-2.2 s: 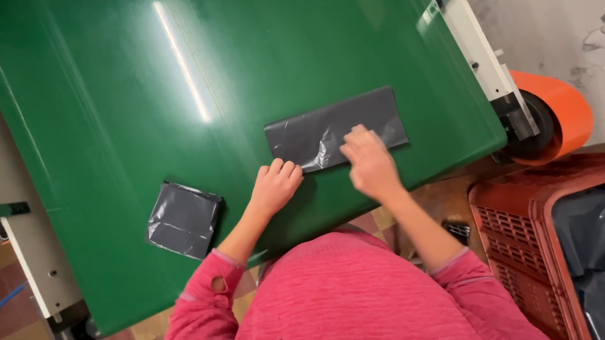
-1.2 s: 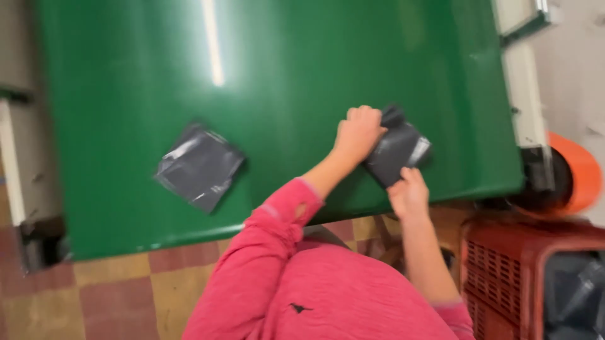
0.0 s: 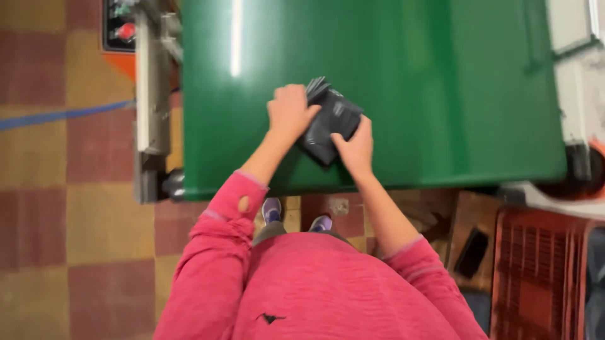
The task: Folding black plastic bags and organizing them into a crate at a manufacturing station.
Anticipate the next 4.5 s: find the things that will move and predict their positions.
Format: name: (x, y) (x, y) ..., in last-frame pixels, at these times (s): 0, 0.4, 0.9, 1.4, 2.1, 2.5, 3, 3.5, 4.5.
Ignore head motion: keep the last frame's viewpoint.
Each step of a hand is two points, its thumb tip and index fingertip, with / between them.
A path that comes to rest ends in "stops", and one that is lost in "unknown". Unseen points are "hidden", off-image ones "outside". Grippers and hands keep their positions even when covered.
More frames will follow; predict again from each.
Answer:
black plastic bag: (333, 121) (539, 181) (487, 318) (462, 276) (450, 301) stops
black plastic bag: hidden hidden hidden hidden (278, 53) (298, 42) (295, 50) (264, 84) (290, 83)
left hand: (317, 108)/(302, 94) (435, 153)/(452, 142) (431, 245)/(446, 232) (376, 222)/(383, 204) (230, 134)/(232, 109) (242, 159)/(251, 150) (243, 34)/(243, 28) (203, 32)/(192, 34) (232, 80)/(217, 56)
right hand: (333, 134)/(357, 113) (433, 165)/(470, 141) (462, 324)/(467, 325) (454, 295)/(455, 310) (308, 150)/(315, 116) (306, 171)/(318, 143) (355, 60)/(356, 50) (303, 33)/(311, 11) (332, 119)/(331, 112)

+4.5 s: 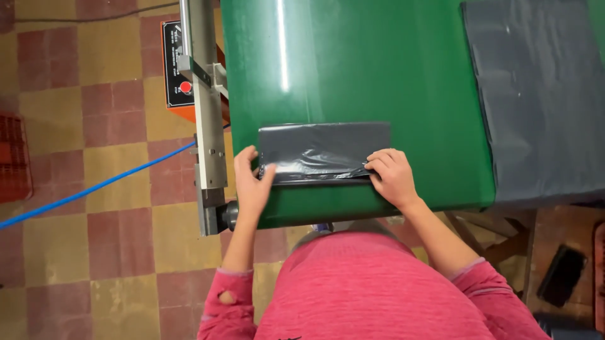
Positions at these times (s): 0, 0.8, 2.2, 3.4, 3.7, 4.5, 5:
black plastic bag: (324, 153) (364, 144) (285, 155) stops
black plastic bag: (539, 102) (539, 102) (465, 98) (450, 65) (473, 80) (471, 129) (488, 137)
left hand: (273, 166)/(255, 149) (329, 134)/(328, 156) (405, 125)/(404, 117) (357, 60)/(376, 63) (403, 111)/(397, 84) (439, 99)/(426, 117) (459, 124)/(453, 120)
right hand: (373, 173)/(370, 168) (366, 189)/(361, 184) (542, 115)/(566, 83) (493, 96)/(490, 86) (492, 125)/(489, 114) (464, 161)/(461, 150) (480, 163)/(486, 161)

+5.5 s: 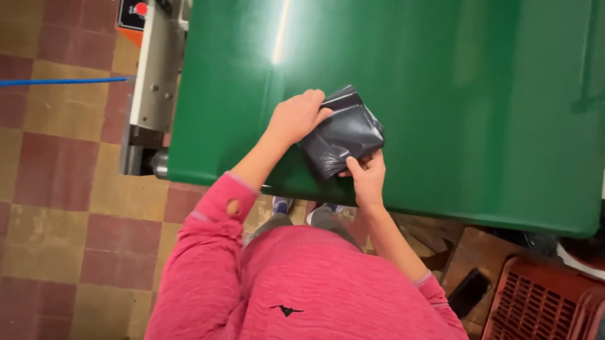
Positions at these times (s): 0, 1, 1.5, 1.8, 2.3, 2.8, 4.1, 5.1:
black plastic bag: (344, 132) outside outside outside (495, 310) stops
black plastic bag: hidden hidden hidden hidden (282, 39) (300, 88) (283, 98) (302, 113)
left hand: (331, 112)/(318, 102) (505, 303)/(536, 300) (446, 310)/(465, 303) (414, 285)/(430, 274) (293, 188)/(294, 159) (239, 162)/(245, 152) (244, 64)/(221, 49) (255, 132)/(251, 126)
right hand: (351, 157)/(363, 140) (457, 300)/(466, 297) outside outside (344, 214)/(356, 202) (333, 183)/(328, 170) (318, 52)/(321, 40) (323, 148)/(317, 127)

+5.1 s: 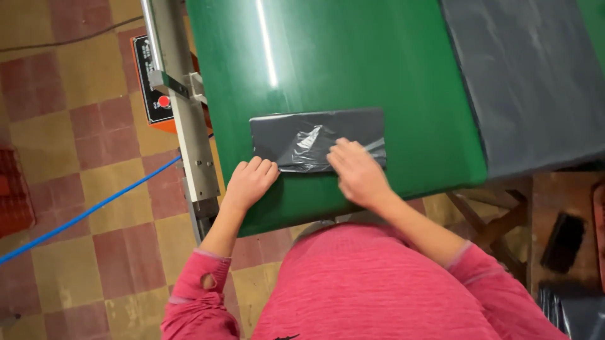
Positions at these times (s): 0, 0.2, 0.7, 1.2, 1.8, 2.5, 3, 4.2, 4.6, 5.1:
black plastic bag: (317, 141) (327, 142) (355, 127) (310, 138) (310, 138) (310, 138) (310, 138) (310, 138) (310, 138) (378, 102)
black plastic bag: (529, 83) (529, 83) (529, 83) (469, 56) (524, 40) (503, 32) (531, 25) (549, 63) (537, 68) (383, 88)
left hand: (277, 176)/(272, 172) (311, 194)/(302, 191) (330, 117)/(316, 122) (448, 183)/(469, 164) (486, 111)/(487, 102) (440, 15)/(419, 5) (403, 31)/(430, 38) (504, 56)/(488, 41) (491, 86)/(479, 79) (365, 78)/(351, 74)
right hand: (344, 176)/(332, 159) (323, 193)/(311, 181) (377, 143)/(373, 143) (472, 176)/(472, 159) outside outside (571, 54)/(572, 43) (523, 104)/(520, 95) (500, 102)/(514, 81) (391, 106)/(398, 93)

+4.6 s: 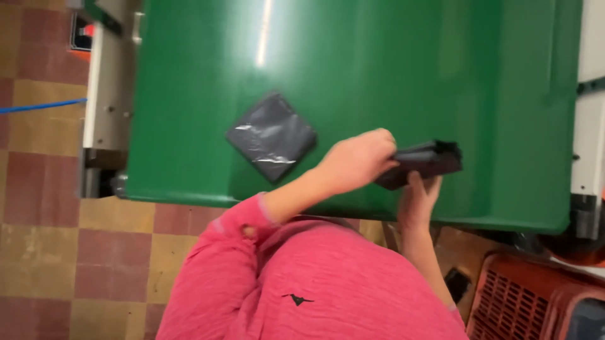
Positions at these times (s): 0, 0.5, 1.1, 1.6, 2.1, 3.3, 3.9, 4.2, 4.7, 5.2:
black plastic bag: (271, 136) (297, 147) hidden hidden hidden hidden hidden hidden hidden hidden
black plastic bag: (423, 162) (320, 136) (314, 144) (414, 281) (427, 321) (482, 314) stops
black plastic bag: hidden hidden hidden hidden hidden (251, 53) (246, 80) (241, 102) (234, 106) (246, 113)
left hand: (393, 164)/(385, 154) (297, 120)/(284, 112) (302, 128)/(292, 117) (458, 314)/(489, 309) (407, 294)/(422, 279) (220, 181)/(209, 143) (173, 148)/(172, 140) (168, 54)/(171, 60) (191, 73)/(191, 74) (153, 54)/(197, 68)
right hand: (409, 174)/(424, 158) (317, 153)/(326, 142) (320, 158)/(358, 134) (446, 325)/(463, 318) outside (276, 184)/(288, 147) (304, 142)/(299, 131) (272, 42)/(275, 36) (261, 54)/(262, 44) (274, 128)/(268, 121)

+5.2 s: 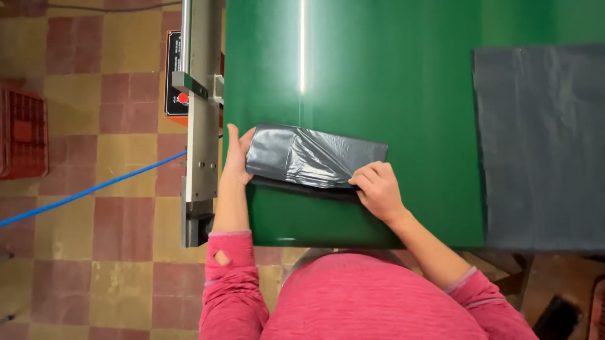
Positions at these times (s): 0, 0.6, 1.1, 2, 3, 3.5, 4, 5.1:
black plastic bag: (317, 161) (325, 176) (329, 167) (319, 149) stops
black plastic bag: (543, 146) (543, 146) (543, 146) (502, 145) (480, 73) (521, 84) (589, 119) (556, 167)
left hand: (230, 124)/(266, 124) (302, 224)/(295, 222) (304, 160)/(295, 168) (496, 248)/(516, 237) (422, 73)/(400, 55) (401, 80)/(425, 85) (456, 161)/(453, 158) (540, 156)/(526, 148)
right hand: (358, 185)/(353, 181) (322, 223)/(307, 209) (350, 178)/(343, 177) (506, 241)/(500, 237) (482, 24)/(480, 7) (558, 107)/(556, 100) (499, 168)/(500, 144) (532, 174)/(545, 166)

